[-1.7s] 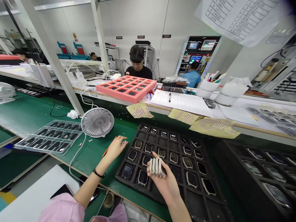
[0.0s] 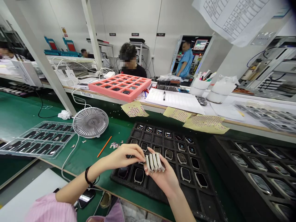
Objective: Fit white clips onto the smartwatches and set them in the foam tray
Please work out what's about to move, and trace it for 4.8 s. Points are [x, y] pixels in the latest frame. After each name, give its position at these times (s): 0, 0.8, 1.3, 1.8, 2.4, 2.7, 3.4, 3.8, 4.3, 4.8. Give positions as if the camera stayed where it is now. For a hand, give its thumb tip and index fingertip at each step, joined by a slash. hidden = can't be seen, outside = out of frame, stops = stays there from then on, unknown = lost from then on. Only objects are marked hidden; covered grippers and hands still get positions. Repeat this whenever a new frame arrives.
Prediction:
stack of silver smartwatches: [154, 162] [150, 178] [151, 175] [154, 171] [154, 172] [147, 183] [143, 185] [146, 177] [155, 167] [160, 164]
left hand: [143, 161]/[146, 163] [146, 185]/[142, 173] [123, 141]/[123, 141] [126, 139]/[127, 139] [145, 172]/[150, 177] [144, 185]/[142, 178] [115, 146]/[113, 145] [119, 142]/[116, 144] [149, 162]/[148, 159] [151, 168]/[156, 161]
right hand: [157, 154]/[147, 147] [151, 169]/[144, 155] [153, 166]/[146, 154] [157, 160]/[147, 151] [155, 160]/[143, 152] [145, 174]/[138, 171] [143, 174]/[137, 163] [148, 168]/[145, 153] [156, 167]/[166, 149] [158, 164]/[172, 150]

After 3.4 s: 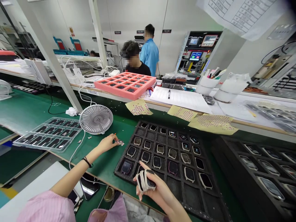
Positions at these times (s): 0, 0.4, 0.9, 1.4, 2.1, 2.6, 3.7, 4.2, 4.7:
stack of silver smartwatches: [146, 181] [149, 174] [158, 164] [164, 162] [161, 161] [153, 161] [148, 172] [147, 174] [147, 177]
left hand: [119, 142]/[117, 142] [123, 139]/[120, 141] [152, 158]/[151, 156] [154, 165]/[160, 158] [154, 170]/[159, 161] [123, 144]/[123, 144] [147, 168]/[147, 168] [148, 170]/[149, 171] [147, 171]/[150, 172]
right hand: [146, 170]/[140, 159] [151, 165]/[149, 151] [159, 164]/[170, 148] [162, 162]/[176, 148] [161, 161]/[173, 149] [155, 155]/[159, 145] [149, 158]/[141, 163] [149, 161]/[138, 170] [148, 162]/[139, 173]

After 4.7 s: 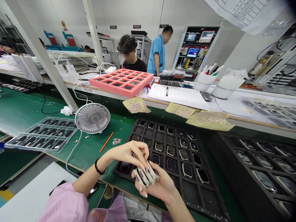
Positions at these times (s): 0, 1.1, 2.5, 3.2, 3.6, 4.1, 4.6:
stack of silver smartwatches: [146, 176] [147, 177] [161, 141] [163, 143] [163, 143] [169, 140] [167, 141]
left hand: [145, 171]/[149, 171] [149, 172]/[146, 164] [158, 146]/[165, 138] [165, 150]/[168, 138] [166, 150]/[167, 138] [158, 133]/[161, 132] [158, 135]/[160, 133]
right hand: [147, 161]/[137, 172] [147, 162]/[141, 173] [157, 142]/[163, 126] [164, 142]/[160, 140] [162, 142]/[160, 139] [166, 137]/[165, 135] [164, 138]/[164, 136]

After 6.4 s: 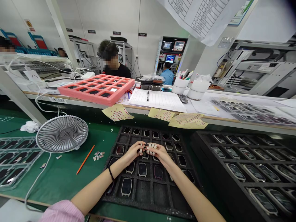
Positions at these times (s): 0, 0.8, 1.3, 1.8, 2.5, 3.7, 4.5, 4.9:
stack of silver smartwatches: [152, 149] [152, 149] [152, 149] [152, 149] [151, 147] [154, 141] [144, 143] [144, 143]
silver smartwatch: [141, 150] [141, 150] [141, 150] [141, 150] [124, 135] hidden hidden hidden
left hand: [144, 147]/[145, 144] [144, 147]/[145, 144] [144, 147]/[145, 144] [144, 147]/[145, 144] [127, 137]/[130, 133] [143, 144]/[145, 134] [124, 142]/[126, 137] [127, 138]/[124, 135]
right hand: [148, 148]/[148, 144] [148, 148]/[148, 144] [148, 148]/[148, 144] [148, 149]/[148, 144] [148, 146]/[148, 142] [153, 137]/[150, 138] [145, 148]/[143, 140] [145, 148]/[143, 140]

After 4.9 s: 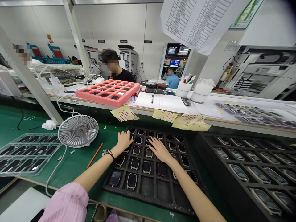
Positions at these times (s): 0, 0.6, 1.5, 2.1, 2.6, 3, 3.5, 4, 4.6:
stack of silver smartwatches: hidden [126, 148] [137, 149] [149, 151] [152, 152] [161, 150] [162, 154] [156, 155] [148, 157]
left hand: [133, 138]/[130, 134] [124, 152]/[130, 145] [138, 154]/[144, 147] [147, 156]/[154, 153] [149, 156]/[155, 150] [159, 156]/[165, 148] [159, 158]/[165, 155] [158, 155]/[162, 149] [142, 163]/[154, 153]
right hand: [149, 147]/[148, 140] [144, 156]/[140, 146] [133, 176]/[128, 173] [138, 176]/[132, 171] [137, 174]/[132, 170] [137, 176]/[132, 171] [139, 174]/[134, 169] [149, 155]/[145, 148] [142, 161]/[144, 149]

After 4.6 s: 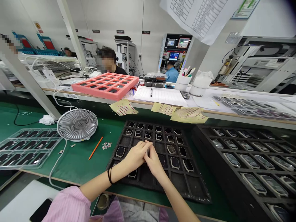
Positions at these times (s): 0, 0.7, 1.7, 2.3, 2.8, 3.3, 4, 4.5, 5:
stack of silver smartwatches: [148, 149] [139, 155] [140, 156] [138, 166] [132, 168] [139, 160] [144, 159] [147, 157] [140, 158]
left hand: [142, 154]/[153, 145] [109, 145]/[109, 145] [128, 160]/[133, 158] [132, 175]/[131, 164] [122, 159]/[123, 152] [111, 143]/[109, 144] [137, 149]/[136, 150] [138, 156]/[144, 149] [123, 152]/[129, 147]
right hand: [142, 152]/[144, 141] [141, 148]/[135, 147] [142, 149]/[135, 144] [138, 161]/[130, 151] [133, 162]/[130, 151] [140, 154]/[138, 144] [144, 157]/[155, 144] [147, 158]/[157, 145] [140, 155]/[146, 143]

